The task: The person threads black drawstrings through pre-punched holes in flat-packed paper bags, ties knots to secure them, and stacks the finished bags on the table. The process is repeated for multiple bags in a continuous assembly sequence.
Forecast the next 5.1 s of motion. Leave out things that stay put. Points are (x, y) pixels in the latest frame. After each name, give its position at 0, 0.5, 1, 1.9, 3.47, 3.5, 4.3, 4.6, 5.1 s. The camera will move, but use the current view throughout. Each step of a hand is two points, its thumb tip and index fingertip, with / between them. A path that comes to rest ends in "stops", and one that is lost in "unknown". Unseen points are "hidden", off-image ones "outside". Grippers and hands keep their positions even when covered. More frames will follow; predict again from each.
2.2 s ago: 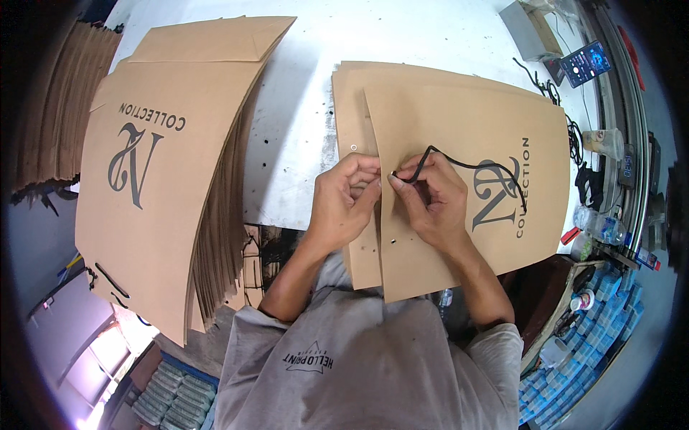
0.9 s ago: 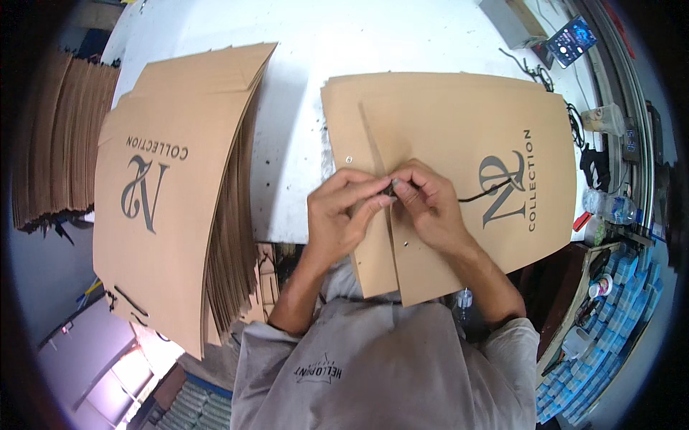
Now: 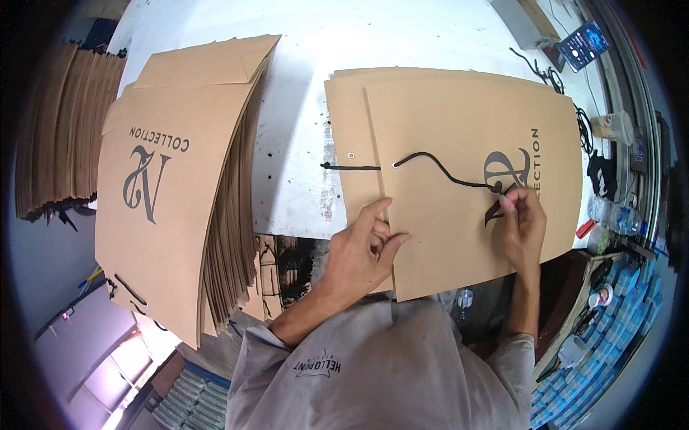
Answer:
brown paper bag with logo: (472, 183) (479, 166) (480, 169) (483, 169) (470, 178) (471, 178) (467, 175) (469, 176) (461, 174)
black drawstring cord: (436, 162) (430, 137) (433, 142) (406, 170) (390, 172) (391, 172) (388, 172) (385, 174) (374, 275)
left hand: (397, 235)/(384, 201) (381, 218)/(385, 191) (391, 226)/(395, 198) (374, 250)/(377, 226) (373, 227)/(365, 212) (372, 228)/(365, 213) (372, 227)/(375, 215) (360, 235)/(363, 230) (383, 294)/(392, 261)
right hand: (499, 204)/(505, 187) (413, 225)/(417, 220) (408, 222)/(412, 213) (386, 252)/(391, 238) (386, 220)/(386, 215) (386, 220)/(387, 215) (389, 220)/(384, 221) (384, 229)/(382, 223) (509, 182)/(517, 152)

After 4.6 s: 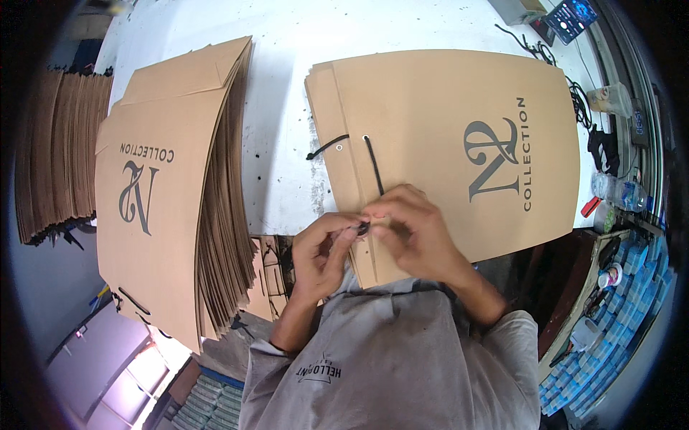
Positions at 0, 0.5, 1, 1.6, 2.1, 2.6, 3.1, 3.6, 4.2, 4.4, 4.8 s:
brown paper bag with logo: (461, 159) (454, 157) (606, 181) (439, 145) (449, 156) stops
black drawstring cord: (374, 163) (370, 270) stops
black drawstring cord: hidden hidden hidden (575, 146) (449, 149) (446, 157) (434, 138) (420, 139) stops
left hand: (352, 229)/(356, 223) (384, 287)/(390, 252) (185, 324)/(182, 196) (322, 130)/(280, 110) (357, 181)/(333, 151) (351, 171)/(348, 150) (321, 179)/(323, 162) (353, 179)/(345, 142) (336, 176)/(332, 167) (345, 175)/(346, 165) (314, 206)/(314, 197)
right hand: (377, 221)/(374, 215) (505, 163)/(512, 130) (574, 130)/(578, 127) (579, 157)/(570, 140) (369, 159)/(370, 149) (370, 165)/(365, 158) (371, 177)/(372, 159) (357, 228)/(342, 223) (355, 173)/(351, 170) (357, 167)/(353, 168) (344, 182)/(345, 176)

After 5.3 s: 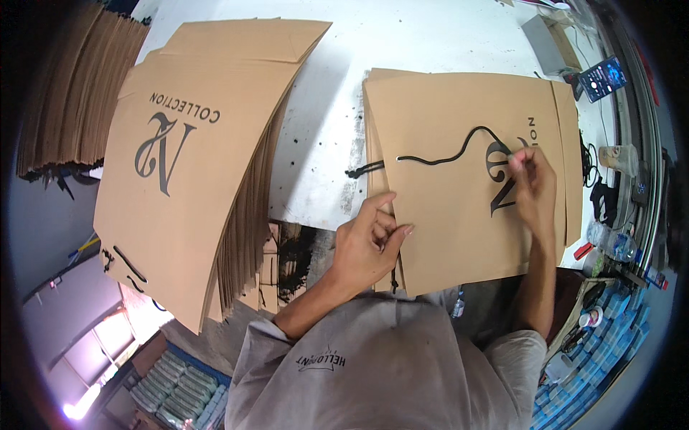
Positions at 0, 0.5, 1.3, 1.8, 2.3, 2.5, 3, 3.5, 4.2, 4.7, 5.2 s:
brown paper bag with logo: (474, 177) (478, 169) (485, 168) (485, 168) (485, 168) (485, 168) (478, 178) (466, 203) (169, 156) (189, 146) (166, 173)
black drawstring cord: (447, 160) (449, 153) (416, 156) (416, 157) (411, 155) (410, 156) (397, 175) (388, 272) (135, 248) (142, 286) (142, 286)
batch of brown paper bags: (181, 167) (181, 167) (181, 167) (181, 167) (181, 167) (181, 167) (181, 167) (181, 167) (181, 167) (204, 263) (209, 304)
left hand: (402, 228)/(392, 195) (389, 213)/(389, 179) (369, 223)/(370, 218) (379, 209)/(376, 200) (390, 207)/(397, 200) (379, 219)/(381, 215) (367, 183)/(361, 170) (366, 252)/(351, 254) (121, 244)/(123, 243) (127, 253)/(119, 239) (126, 310)/(120, 302)
right hand: (511, 161)/(511, 158) (419, 214)/(419, 208) (398, 224)/(398, 204) (401, 209)/(399, 195) (410, 204)/(404, 199) (398, 216)/(394, 205) (490, 207)/(519, 174) (538, 229)/(546, 208) (437, 133)/(433, 112) (318, 14)/(319, 16) outside

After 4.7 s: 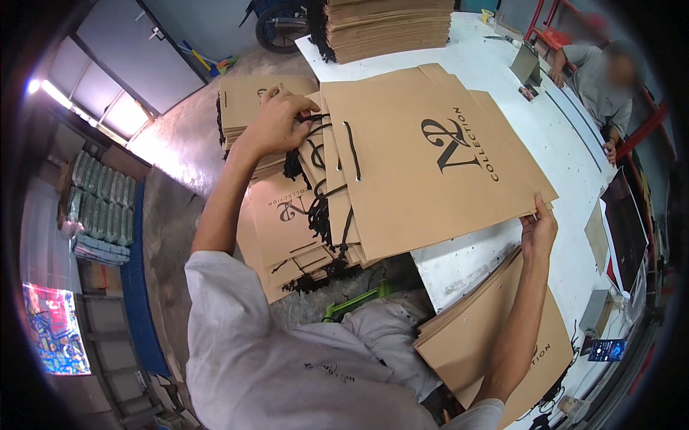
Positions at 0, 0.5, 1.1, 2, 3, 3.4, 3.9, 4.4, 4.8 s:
brown paper bag with logo: (425, 156) (408, 148) (389, 151) (394, 140) stops
brown paper bag with logo: (495, 339) (495, 339) (495, 339) (495, 339) (495, 339) (495, 339) (495, 339) (495, 339) (500, 354)
black drawstring cord: hidden hidden hidden hidden (578, 326) (557, 298) (555, 307) (536, 322) (545, 320)
batch of brown paper bags: (339, 210) (321, 235) (344, 221) (349, 231) hidden hidden hidden hidden hidden
left hand: (305, 124)/(314, 111) (248, 138)/(255, 128) (264, 158)/(262, 147) (291, 189)/(285, 183) (457, 326)/(462, 327) (380, 271)/(380, 253) (259, 213)/(255, 205) (477, 287)/(481, 270) (479, 304)/(487, 288)
right hand: (539, 195)/(534, 193) (546, 165)/(536, 156) (541, 158)/(543, 158) (586, 294)/(589, 292) (571, 328)/(571, 323) (532, 328)/(529, 325) (521, 326)/(521, 320) (495, 342)/(499, 337) (502, 310)/(506, 308)

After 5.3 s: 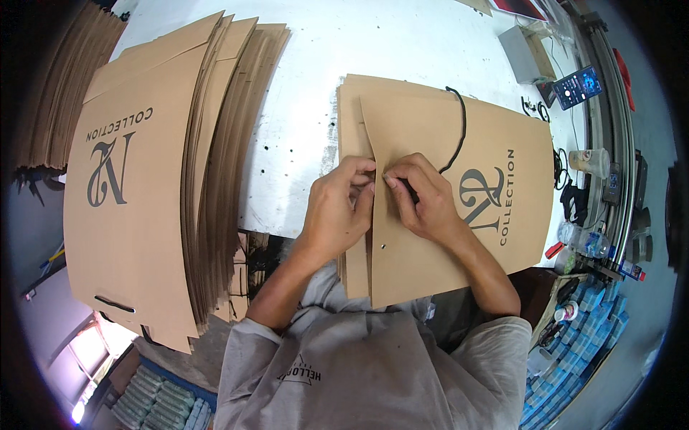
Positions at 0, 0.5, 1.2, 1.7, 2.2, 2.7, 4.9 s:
black drawstring cord: (462, 138) (456, 143) (453, 141) (452, 140) (443, 146) (401, 135) (403, 153)
left hand: (370, 183)/(372, 165) (370, 182)/(371, 164) (370, 182)/(375, 156) (367, 182)/(378, 156) (357, 206)/(354, 179) (364, 194)/(354, 156) (357, 217)/(365, 183)
right hand: (393, 178)/(393, 174) (397, 174)/(398, 170) (393, 183)/(393, 176) (393, 181)/(391, 176) (378, 197)/(375, 190) (374, 191)/(372, 184) (387, 224)/(391, 217)

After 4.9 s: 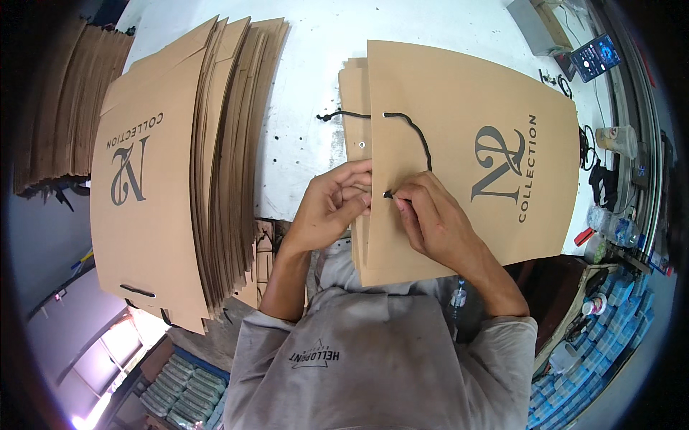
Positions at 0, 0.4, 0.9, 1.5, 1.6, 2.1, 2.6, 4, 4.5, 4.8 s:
brown paper bag with logo: (472, 161) (477, 160) (477, 160) (477, 160) (477, 160) (490, 167) (480, 182) (463, 176) stops
black drawstring cord: (415, 129) (420, 137) (403, 149) (399, 145) (399, 146) (388, 143) (364, 256) stops
black drawstring cord: hidden hidden hidden hidden hidden hidden (587, 152) (487, 183) (480, 185) (477, 185)
left hand: (369, 197)/(376, 161) (339, 186)/(340, 157) (366, 207)/(368, 190) (368, 196)/(371, 187) (372, 197)/(378, 188) (352, 255)/(348, 249) (375, 295)/(391, 279) (360, 168)/(357, 143) (365, 170)/(365, 144) (367, 172)/(365, 144)
right hand: (399, 203)/(402, 195) (408, 201)/(420, 174) (387, 221)/(387, 207) (390, 199)/(389, 194) (391, 196)/(390, 193) (369, 206)/(370, 198) (588, 155)/(588, 152) (389, 162)/(388, 158) stops

